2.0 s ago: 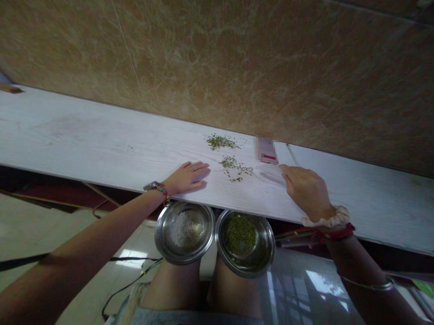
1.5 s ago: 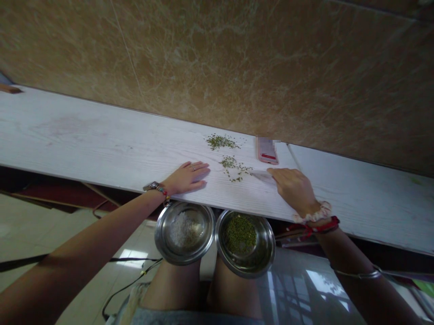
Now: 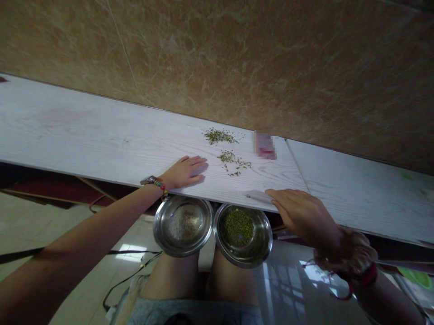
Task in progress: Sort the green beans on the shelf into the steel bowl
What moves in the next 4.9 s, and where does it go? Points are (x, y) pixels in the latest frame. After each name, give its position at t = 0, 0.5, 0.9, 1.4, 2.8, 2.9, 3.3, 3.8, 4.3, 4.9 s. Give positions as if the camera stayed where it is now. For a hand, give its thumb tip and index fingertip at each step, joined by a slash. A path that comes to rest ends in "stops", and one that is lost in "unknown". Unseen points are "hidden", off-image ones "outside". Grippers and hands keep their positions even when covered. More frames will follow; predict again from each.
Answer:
translucent plastic scraper: (258, 197) (255, 192) (259, 176) (250, 173) (254, 187) (255, 190) (255, 185) (254, 186) (255, 188) (254, 190)
right hand: (278, 199)/(265, 195) (276, 195)/(263, 189) (275, 177)/(265, 171) (265, 173)/(252, 170) (272, 186)/(258, 184) (274, 188)/(260, 186) (272, 184)/(258, 181) (272, 185)/(258, 182) (272, 186)/(259, 184) (272, 190)/(257, 187)

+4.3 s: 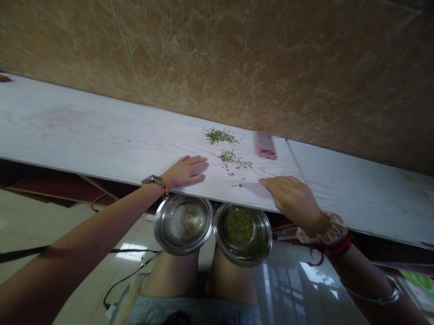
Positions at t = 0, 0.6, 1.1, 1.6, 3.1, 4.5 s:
translucent plastic scraper: (255, 187) (254, 189) (258, 181) (258, 184) (245, 192) (247, 201)
left hand: (204, 176)/(206, 166) (204, 176)/(207, 166) (204, 176)/(207, 167) (203, 176)/(206, 167) (204, 183)/(210, 179) (203, 183)/(210, 180)
right hand: (272, 186)/(259, 183) (271, 189)/(257, 186) (276, 182)/(263, 178) (275, 183)/(263, 181) (263, 192)/(250, 190) (269, 208)/(254, 203)

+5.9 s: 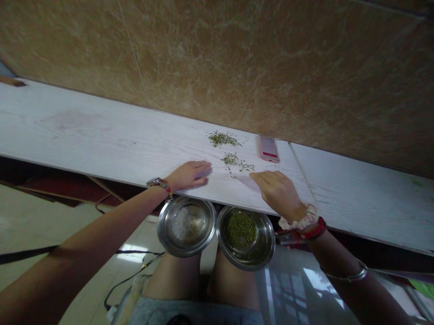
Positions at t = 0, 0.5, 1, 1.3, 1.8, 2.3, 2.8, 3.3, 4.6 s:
translucent plastic scraper: (247, 180) (252, 189) (252, 187) (254, 194) (257, 197) (258, 197) (256, 202) (253, 181) (246, 182)
left hand: (206, 180)/(210, 169) (206, 179)/(210, 169) (206, 180)/(210, 169) (206, 179)/(210, 170) (206, 179)/(210, 171) (207, 184)/(214, 177) (207, 183)/(213, 175) stops
right hand: (261, 180)/(249, 177) (271, 190)/(258, 187) (269, 186)/(256, 184) (274, 193)/(260, 190) (273, 197)/(260, 193) (276, 199)/(264, 195) (276, 205)/(260, 199) (269, 185)/(257, 181) (264, 181)/(251, 180)

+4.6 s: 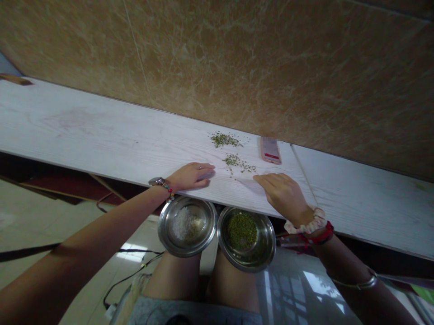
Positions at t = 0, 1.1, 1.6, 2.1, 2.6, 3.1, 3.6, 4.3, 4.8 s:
translucent plastic scraper: (248, 183) (252, 180) (244, 177) (243, 182) (243, 189) (250, 207) (268, 176) (260, 170) (256, 169)
left hand: (208, 181)/(213, 174) (208, 181)/(213, 175) (208, 181)/(213, 174) (208, 181)/(213, 174) (208, 182)/(213, 174) (209, 185)/(217, 182) (209, 183)/(215, 172) stops
right hand: (267, 183)/(253, 181) (267, 181)/(255, 177) (258, 178)/(247, 175) (258, 180)/(245, 177) (259, 186)/(246, 185) (275, 207)/(261, 209) (282, 178)/(274, 173) (273, 170)/(264, 166) (268, 170)/(258, 166)

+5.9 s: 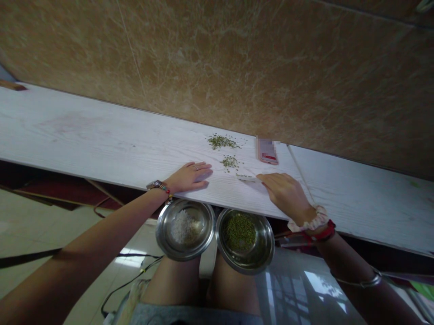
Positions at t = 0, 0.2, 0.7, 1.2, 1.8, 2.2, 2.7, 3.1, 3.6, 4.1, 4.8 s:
translucent plastic scraper: (252, 182) (254, 184) (259, 184) (260, 179) (260, 194) (266, 195) (270, 201) (270, 206) (271, 204) (263, 203) (262, 206)
right hand: (266, 183)/(255, 179) (269, 184)/(257, 180) (273, 185)/(262, 180) (274, 180)/(264, 175) (276, 195)/(265, 190) (284, 197)/(272, 191) (291, 204)/(277, 197) (293, 211)/(277, 203) (292, 209)/(278, 202) (284, 207)/(269, 201) (284, 211)/(269, 204)

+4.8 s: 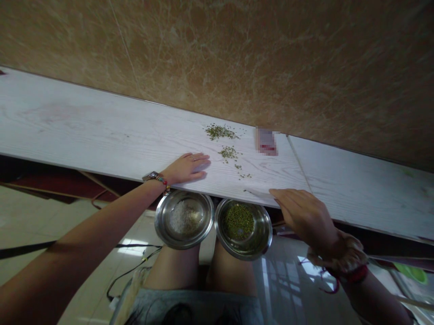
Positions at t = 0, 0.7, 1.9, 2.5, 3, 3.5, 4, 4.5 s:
translucent plastic scraper: (261, 196) (269, 195) (257, 190) (266, 172) (256, 180) (258, 179) (257, 187) (253, 190)
right hand: (282, 200)/(268, 194) (288, 200)/(276, 194) (277, 194)/(264, 189) (283, 175)/(271, 169) (271, 181)/(260, 177) (273, 179)/(261, 175) (274, 189)/(262, 183) (270, 190)/(259, 186)

